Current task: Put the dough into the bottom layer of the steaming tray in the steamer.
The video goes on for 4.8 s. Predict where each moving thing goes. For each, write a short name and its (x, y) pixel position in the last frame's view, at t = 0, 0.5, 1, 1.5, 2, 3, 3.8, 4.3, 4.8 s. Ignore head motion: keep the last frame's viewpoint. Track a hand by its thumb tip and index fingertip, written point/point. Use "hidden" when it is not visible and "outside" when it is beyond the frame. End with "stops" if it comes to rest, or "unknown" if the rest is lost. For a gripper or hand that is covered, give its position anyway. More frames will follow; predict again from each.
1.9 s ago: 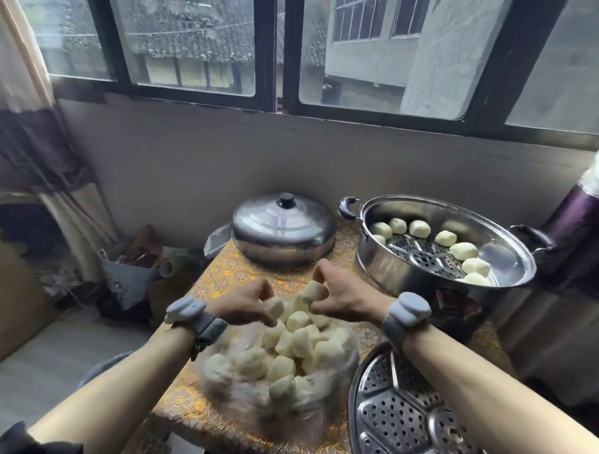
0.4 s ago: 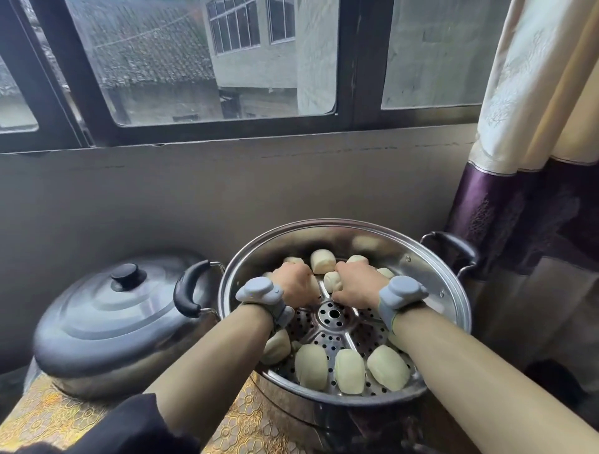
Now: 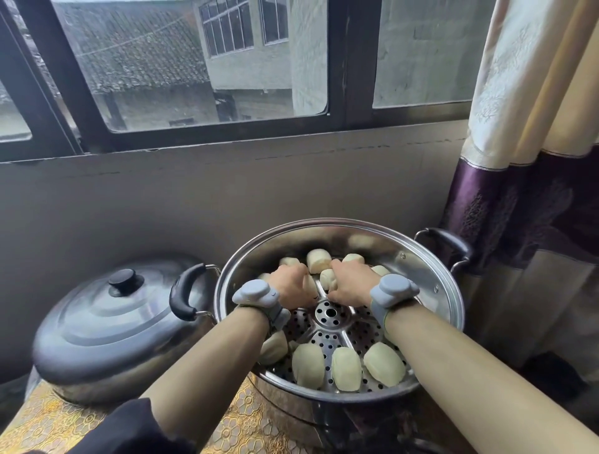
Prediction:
pale dough piece: hidden hidden hidden outside (128, 368) hidden (302, 325) (299, 321) (296, 317)
pale dough piece: hidden hidden outside outside (265, 352) (353, 302) stops
left hand: (315, 300)/(306, 281) (221, 323)/(225, 283) outside outside (144, 418)/(134, 351) (311, 320)/(294, 301) (320, 312)/(296, 285) (134, 352)/(130, 312) outside
right hand: (333, 292)/(335, 275) (263, 312)/(266, 281) outside outside (240, 398)/(245, 346) (355, 297)/(364, 290) (355, 291)/(364, 281) (248, 305)/(252, 290) outside

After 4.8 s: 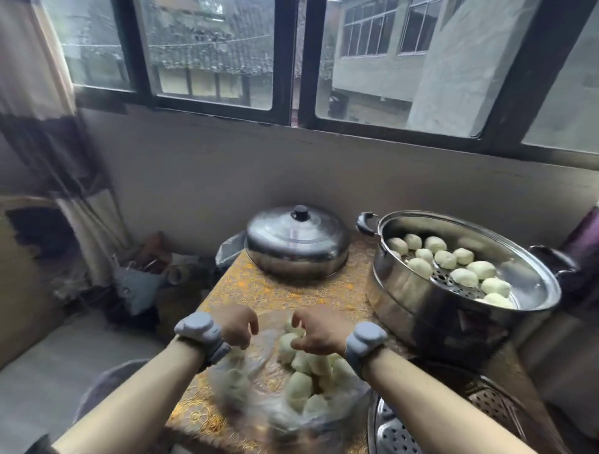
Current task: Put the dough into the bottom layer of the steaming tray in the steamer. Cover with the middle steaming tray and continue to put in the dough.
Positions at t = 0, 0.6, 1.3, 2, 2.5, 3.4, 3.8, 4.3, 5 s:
perforated steel steaming tray: (454, 426) (454, 426) (454, 426) (454, 426) (454, 426) (454, 426) (454, 426) outside outside
pale dough piece: hidden (249, 320) (439, 241) (449, 266) (448, 269) stops
pale dough piece: (287, 346) (283, 334) (473, 274) (456, 287) (457, 287) (462, 285) stops
left hand: (243, 342)/(256, 331) (254, 319)/(239, 326) (433, 261)/(443, 237) (452, 274)/(452, 260) (447, 278)/(448, 261) (430, 351)/(433, 349) (428, 433)/(418, 400) (430, 429)/(424, 405) (434, 395)/(420, 369)
right hand: (292, 341)/(294, 325) (278, 344)/(283, 322) (468, 270)/(484, 265) (465, 287)/(466, 278) (464, 288)/(464, 275) (488, 346)/(497, 352) outside outside (507, 445)/outside

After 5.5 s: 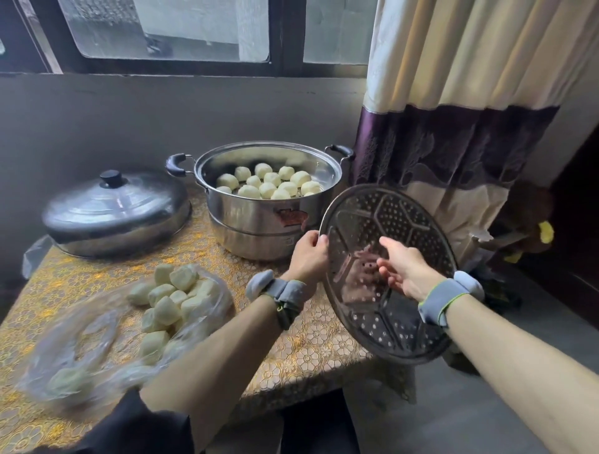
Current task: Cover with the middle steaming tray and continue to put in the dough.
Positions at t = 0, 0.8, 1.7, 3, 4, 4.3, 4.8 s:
perforated steel steaming tray: (386, 271) (280, 147) (281, 170) (271, 168) stops
pale dough piece: hidden hidden hidden hidden (129, 196) (193, 130) (247, 142)
pale dough piece: hidden hidden hidden (146, 296) (180, 201) (246, 140) (267, 143)
left hand: (324, 235)/(332, 245) (242, 186)/(208, 138) (230, 185)/(221, 175) (116, 310)/(128, 303) (138, 219)/(139, 188) (202, 145)/(197, 124) (254, 144)/(245, 138)
right hand: (380, 239)/(378, 258) (260, 135)/(274, 140) (257, 162)/(274, 167) (144, 306)/(138, 289) (178, 216)/(171, 189) (243, 152)/(245, 131) (265, 146)/(269, 138)

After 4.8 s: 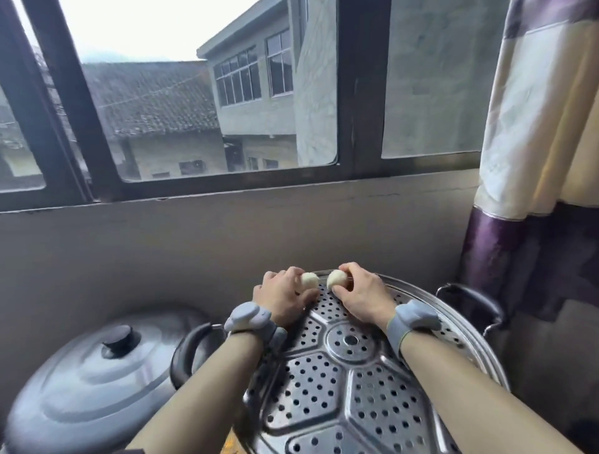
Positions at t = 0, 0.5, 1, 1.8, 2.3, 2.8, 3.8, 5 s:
pale dough piece: hidden hidden hidden outside outside outside (288, 296) (278, 300)
pale dough piece: hidden hidden hidden outside outside outside (363, 283) (362, 289)
left hand: (319, 286)/(304, 272) (315, 295)/(299, 269) (218, 405)/(223, 356) outside outside outside (302, 300)/(281, 285) outside
right hand: (336, 286)/(340, 270) (334, 292)/(342, 261) (302, 372)/(310, 312) outside outside outside (350, 292)/(369, 279) outside

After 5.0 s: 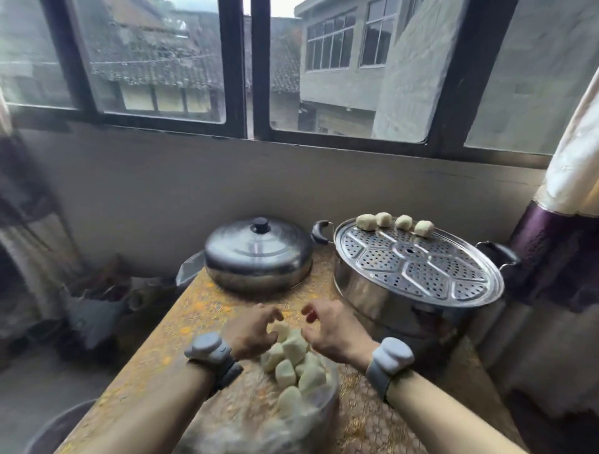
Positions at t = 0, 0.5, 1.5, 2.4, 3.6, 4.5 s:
pale dough piece: hidden hidden (336, 241) (356, 227) stops
pale dough piece: (285, 373) (282, 371) (377, 256) (443, 240) stops
left hand: (278, 332)/(283, 318) (271, 366)/(274, 344) (345, 258)/(338, 232) (362, 231)/(348, 224) (286, 312)/(290, 295) (252, 360)/(251, 338)
right hand: (302, 326)/(302, 315) (278, 378)/(295, 355) (364, 272)/(372, 247) (437, 239)/(451, 241) (309, 306)/(310, 292) (277, 366)/(284, 343)

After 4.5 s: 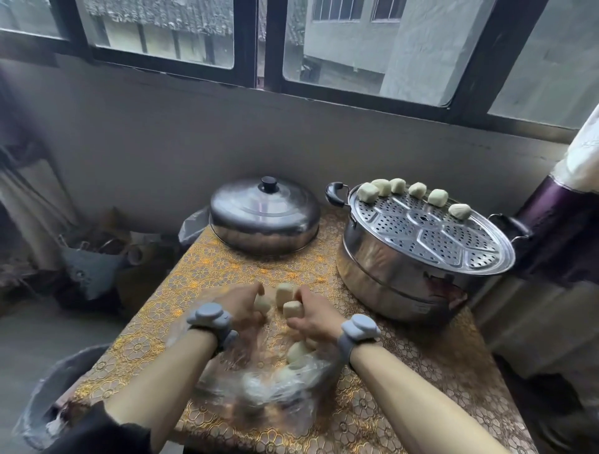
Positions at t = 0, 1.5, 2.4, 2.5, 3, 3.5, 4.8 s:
pale dough piece: (262, 303) (378, 207) (372, 207) stops
pale dough piece: (293, 310) (472, 222) (479, 226) stops
pale dough piece: (285, 294) (285, 294) (285, 294) (285, 294) (293, 292) (284, 292) (397, 230)
pale dough piece: (314, 320) (314, 320) (314, 320) (314, 320) (305, 321) (306, 320) (492, 238)
left hand: (263, 314)/(262, 293) (389, 214)/(368, 206) (316, 255)/(313, 241) (291, 276)/(292, 267) (297, 304)/(299, 280) (283, 299)/(290, 275) (407, 238)/(392, 216)
right hand: (289, 320)/(296, 299) (472, 219)/(466, 213) (380, 239)/(384, 220) (346, 260)/(345, 246) (296, 327)/(308, 314) (295, 330)/(307, 311) (469, 237)/(495, 236)

